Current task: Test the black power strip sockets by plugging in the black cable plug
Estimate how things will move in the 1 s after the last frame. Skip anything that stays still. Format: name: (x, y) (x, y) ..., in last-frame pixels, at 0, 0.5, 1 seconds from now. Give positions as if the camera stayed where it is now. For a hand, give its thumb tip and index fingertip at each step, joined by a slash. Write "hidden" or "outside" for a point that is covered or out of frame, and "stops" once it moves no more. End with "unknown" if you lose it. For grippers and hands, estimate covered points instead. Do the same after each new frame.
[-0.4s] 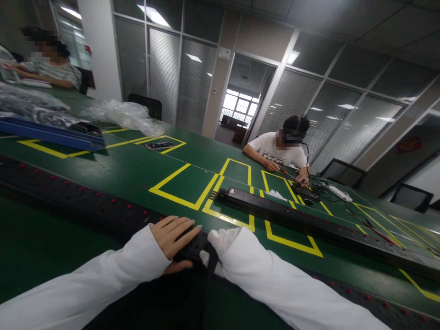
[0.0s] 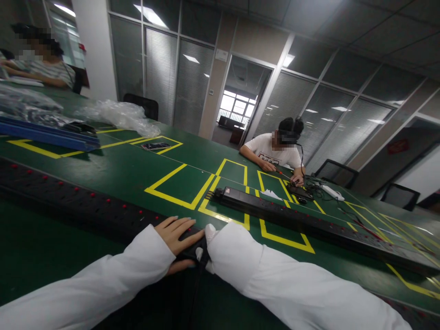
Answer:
black cable plug: (205, 253) (197, 247) (186, 246)
left hand: (184, 253)/(205, 231) (182, 255)/(197, 230) (170, 248)/(189, 231)
right hand: (206, 256)/(209, 227) (193, 254)/(201, 231) (188, 246)/(191, 232)

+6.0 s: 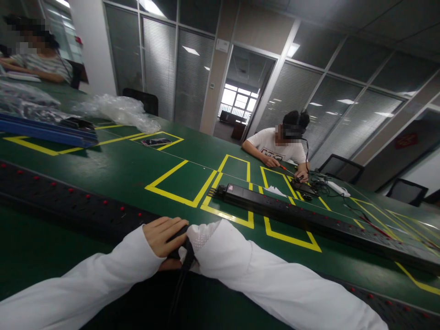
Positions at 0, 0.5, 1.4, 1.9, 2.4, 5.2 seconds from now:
black cable plug: (189, 250) (191, 250) (191, 248) (191, 247) (191, 246) (215, 243)
left hand: (182, 256)/(189, 233) (182, 257)/(190, 233) (179, 257)/(189, 234) (177, 251)/(190, 233) (178, 250)/(191, 233) (187, 264)/(195, 229)
right hand: (187, 231)/(189, 229) (186, 241)/(189, 232) (186, 249)/(188, 233) (186, 250)/(188, 233) (186, 250)/(189, 232) (203, 239)/(201, 225)

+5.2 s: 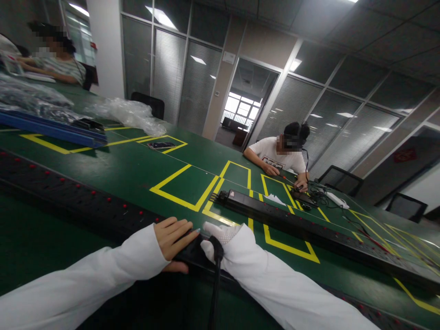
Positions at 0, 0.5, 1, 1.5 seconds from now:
black cable plug: (217, 247) (203, 257) stops
right hand: (205, 242)/(204, 228) (193, 259)/(198, 218) (196, 259)/(195, 221) (194, 260)/(196, 221)

